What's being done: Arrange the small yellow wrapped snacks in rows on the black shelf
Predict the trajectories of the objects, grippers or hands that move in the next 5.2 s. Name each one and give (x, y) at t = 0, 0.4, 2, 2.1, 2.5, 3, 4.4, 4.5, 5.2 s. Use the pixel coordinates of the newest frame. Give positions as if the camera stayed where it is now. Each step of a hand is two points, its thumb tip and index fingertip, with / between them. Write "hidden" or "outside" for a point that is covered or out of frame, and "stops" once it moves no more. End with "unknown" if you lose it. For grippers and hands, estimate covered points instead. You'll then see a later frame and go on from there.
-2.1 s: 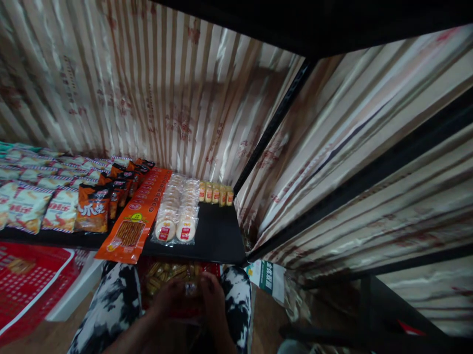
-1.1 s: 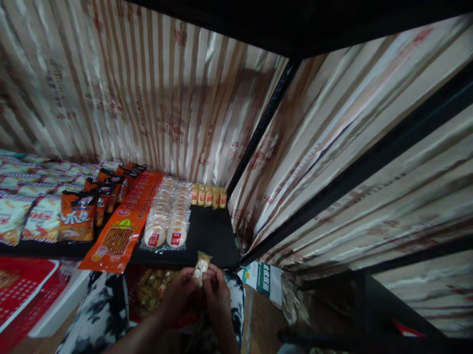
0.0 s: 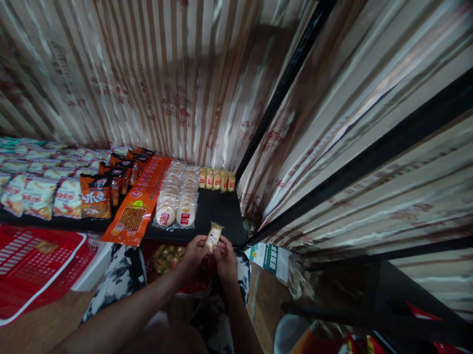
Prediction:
small yellow wrapped snack: (214, 237) (213, 231) (217, 232) (217, 232) (218, 231) (219, 228) (218, 211) stops
right hand: (215, 246)/(218, 237) (215, 240)/(218, 231) (220, 239)/(223, 229) (220, 239)/(225, 228) (221, 234)/(227, 225) (222, 228)/(225, 221) (223, 216)/(221, 212) (222, 217)/(221, 212) (223, 218)/(222, 204)

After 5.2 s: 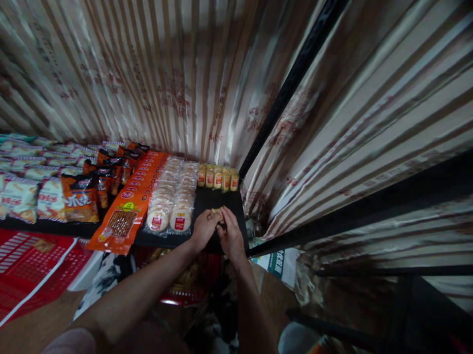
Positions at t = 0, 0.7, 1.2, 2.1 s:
small yellow wrapped snack: (217, 215) (221, 199) (220, 184) (220, 181)
left hand: (219, 214)/(219, 219) (217, 198)/(217, 198) (221, 197)/(223, 196) (220, 194)/(224, 189)
right hand: (222, 226)/(221, 209) (219, 202)/(224, 198) (220, 194)/(224, 188) (221, 196)/(220, 191)

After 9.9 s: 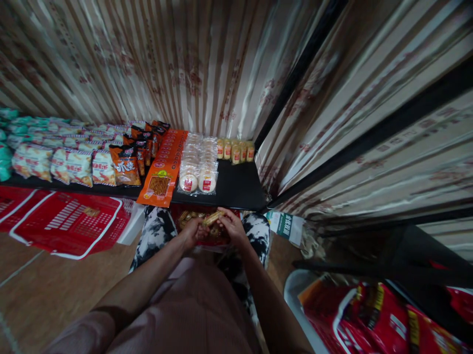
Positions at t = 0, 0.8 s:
small yellow wrapped snack: (213, 218) (221, 209)
left hand: (204, 222)/(209, 224) (211, 204)/(216, 212)
right hand: (219, 216)/(217, 209) (229, 209)/(227, 212)

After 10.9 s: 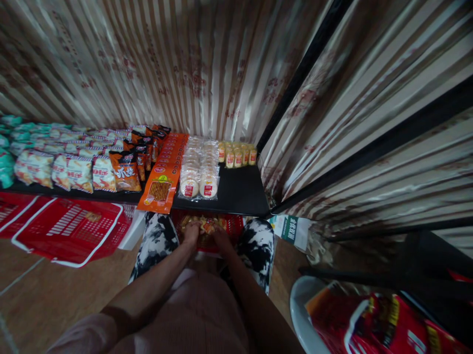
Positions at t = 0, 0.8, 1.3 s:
small yellow wrapped snack: (208, 227) (219, 227) (230, 219)
right hand: (211, 232)/(209, 226) (227, 227)/(228, 219) (235, 210)/(237, 203)

